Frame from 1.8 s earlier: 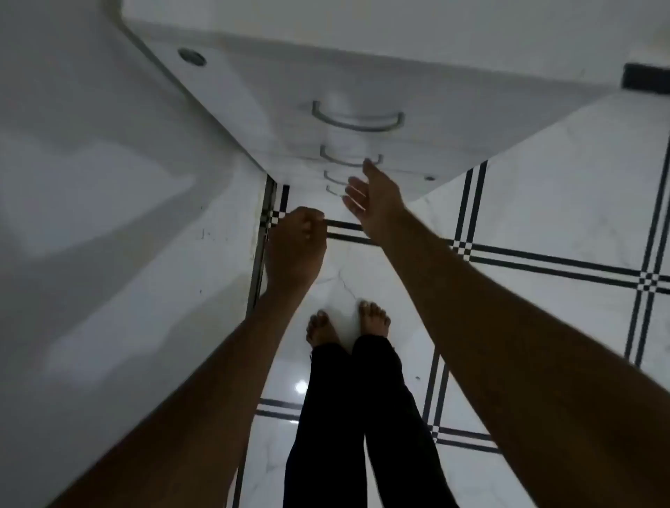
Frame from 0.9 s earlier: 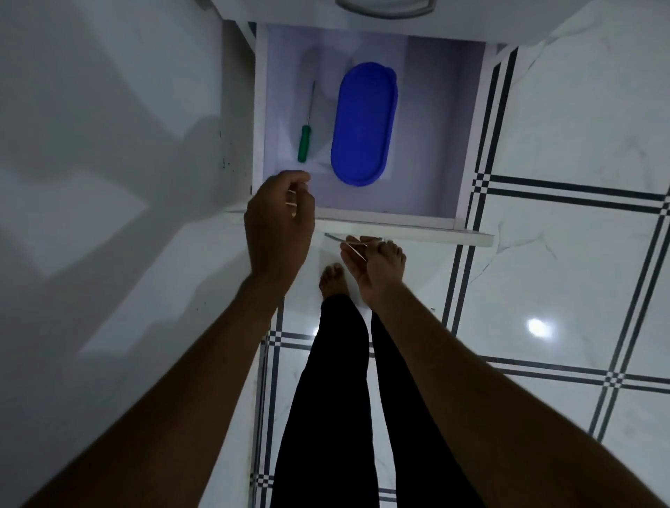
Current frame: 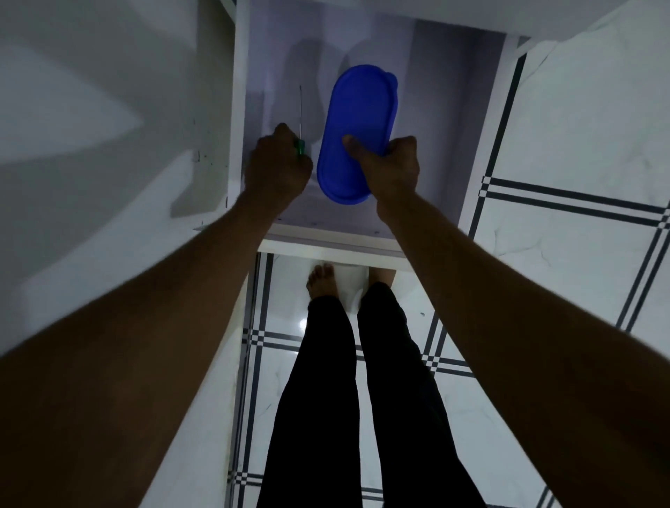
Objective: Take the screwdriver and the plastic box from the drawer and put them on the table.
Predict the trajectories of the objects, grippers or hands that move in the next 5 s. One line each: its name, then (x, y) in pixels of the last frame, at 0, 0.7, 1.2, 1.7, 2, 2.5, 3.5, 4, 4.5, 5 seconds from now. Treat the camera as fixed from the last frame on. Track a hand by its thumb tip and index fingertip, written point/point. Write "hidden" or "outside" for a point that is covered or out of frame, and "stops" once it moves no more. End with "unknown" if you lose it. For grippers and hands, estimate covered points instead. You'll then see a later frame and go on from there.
white drawer: (340, 246) (340, 246) (349, 225) (368, 88) (377, 41) (383, 33) hidden hidden hidden hidden
green-handled screwdriver: (300, 145) (225, 265) (243, 282) (285, 192) (282, 163) (298, 181) hidden hidden hidden outside
plastic box with blue lid: (357, 134) (359, 372) (347, 296) (370, 194) (387, 149) (411, 173) hidden hidden hidden outside
left hand: (306, 154)/(293, 139) (244, 273)/(232, 251) (260, 292)/(246, 270) (300, 205)/(286, 181) (296, 176)/(281, 154) (312, 198)/(300, 174) unknown
right hand: (345, 136)/(380, 146) (357, 371)/(370, 318) (349, 308)/(391, 243) (375, 207)/(433, 124) (395, 164)/(457, 69) (409, 186)/(469, 96) unknown

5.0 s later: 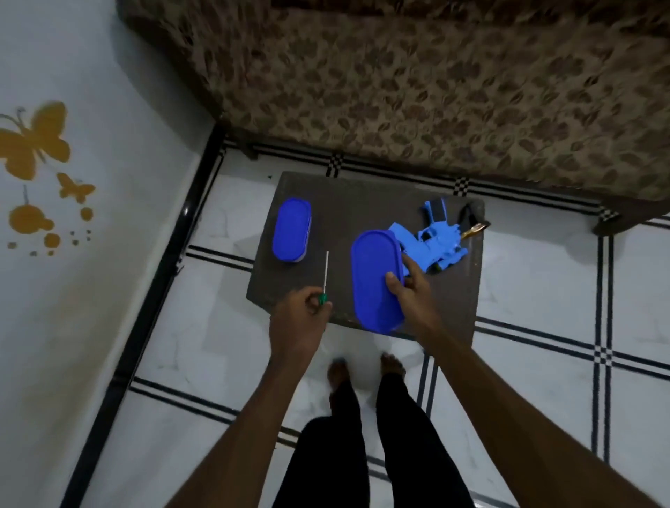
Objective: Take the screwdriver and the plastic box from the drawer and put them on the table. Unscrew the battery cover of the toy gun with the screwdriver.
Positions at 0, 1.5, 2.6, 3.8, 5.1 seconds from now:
green-handled screwdriver: (322, 295) (324, 268) stops
plastic box with blue lid: (378, 281) (364, 243) stops
left hand: (331, 302)/(324, 293) (390, 260)/(385, 256) (520, 173)/(498, 177) (494, 207)/(486, 225) (391, 244)/(387, 257)
right hand: (387, 272)/(397, 255) (488, 243)/(487, 233) (593, 112)/(577, 87) (427, 170)/(399, 185) (378, 245)/(353, 275)

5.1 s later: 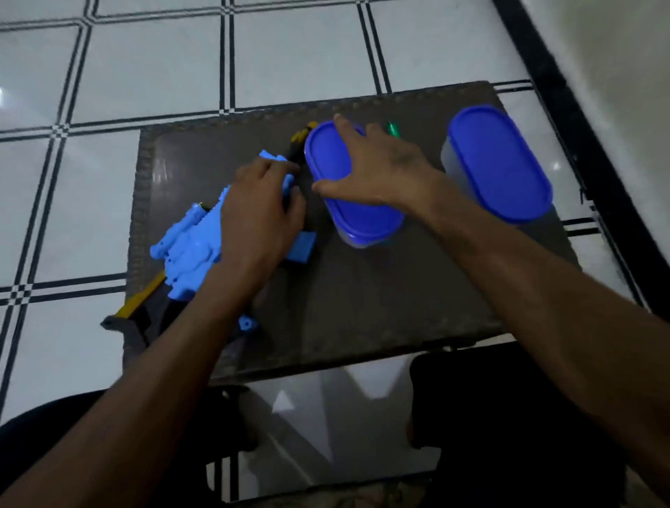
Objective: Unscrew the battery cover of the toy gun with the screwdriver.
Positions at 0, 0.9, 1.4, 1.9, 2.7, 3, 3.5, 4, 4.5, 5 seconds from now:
green-handled screwdriver: (394, 130) (394, 130) (394, 130) (394, 130) (394, 130) (393, 126) (370, 154) (353, 211) (321, 225) (324, 248)
plastic box with blue lid: (351, 186) (429, 256) (429, 256) (420, 252) (521, 226) stops
plastic box with blue lid: (496, 163) (485, 167) (467, 116) (474, 115) stops
blue toy gun: (207, 243) (207, 243) (207, 243) (207, 243) (237, 224) (235, 223) (270, 209) (284, 207) (273, 215) (273, 213)
left hand: (293, 192)/(292, 172) (309, 269)/(299, 247) (317, 198)/(315, 181) (320, 213)/(315, 199) (250, 236)/(234, 202) (234, 259)/(202, 207) (267, 231)/(238, 196) (294, 268)/(251, 213) (293, 274)/(242, 222) (306, 277)/(245, 219)
right hand: (317, 184)/(341, 113) (470, 187)/(500, 142) (445, 135)/(471, 91) (381, 256)/(411, 179) (408, 168)/(439, 142) (364, 152)/(382, 124) (371, 160)/(363, 153) (351, 208)/(358, 170) (319, 225)/(314, 176) (323, 249)/(322, 201)

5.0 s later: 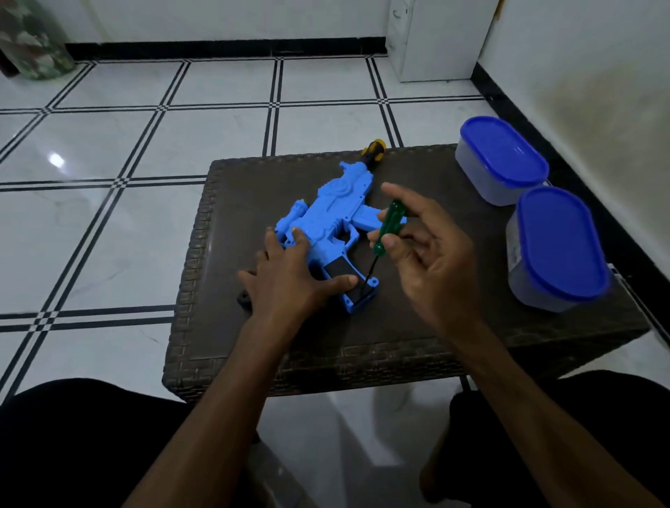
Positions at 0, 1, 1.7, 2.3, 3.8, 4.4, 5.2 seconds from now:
green-handled screwdriver: (385, 235) (371, 232) (373, 235) (373, 234) (374, 232) (371, 241) (368, 242)
right hand: (385, 236)/(391, 186) (350, 239)/(354, 212) (349, 236)/(352, 221) (357, 232)/(353, 200) (365, 234)/(357, 206) (374, 238)/(350, 201) (371, 233)/(351, 206)

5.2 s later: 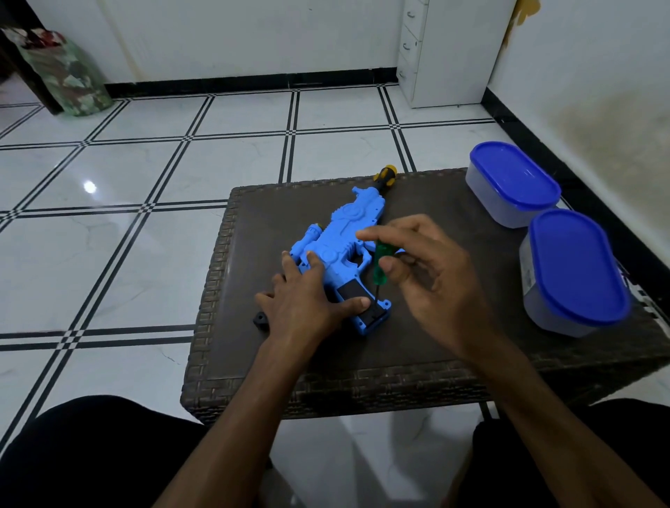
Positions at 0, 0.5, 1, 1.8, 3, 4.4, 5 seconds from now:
green-handled screwdriver: (380, 266) (395, 261) (391, 258) (390, 259) (392, 262) (398, 264) (396, 265)
right hand: (383, 258)/(363, 232) (381, 261)/(382, 242) (372, 263)/(382, 231) (371, 268)/(370, 242) (389, 263)/(378, 234) (396, 260)/(390, 232) (398, 262)/(386, 234)

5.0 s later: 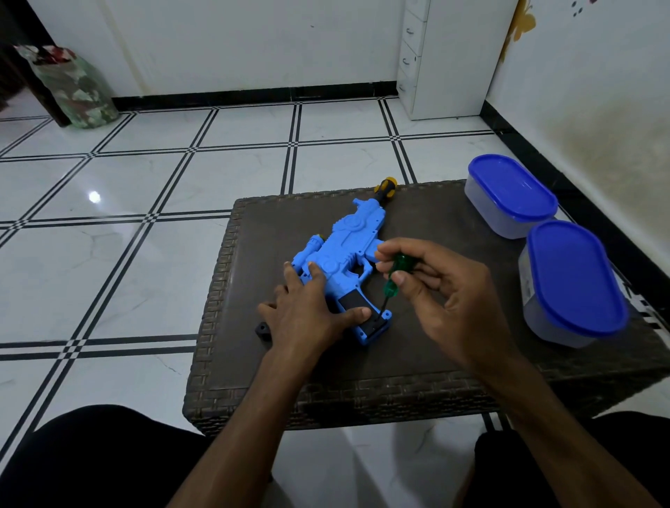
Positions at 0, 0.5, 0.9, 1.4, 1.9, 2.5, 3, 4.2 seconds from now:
right hand: (398, 274)/(386, 246) (394, 278)/(378, 253) (385, 274)/(373, 245) (394, 272)/(374, 248) (385, 276)/(370, 253) (372, 284)/(367, 256) (396, 271)/(390, 234) (371, 283)/(371, 265)

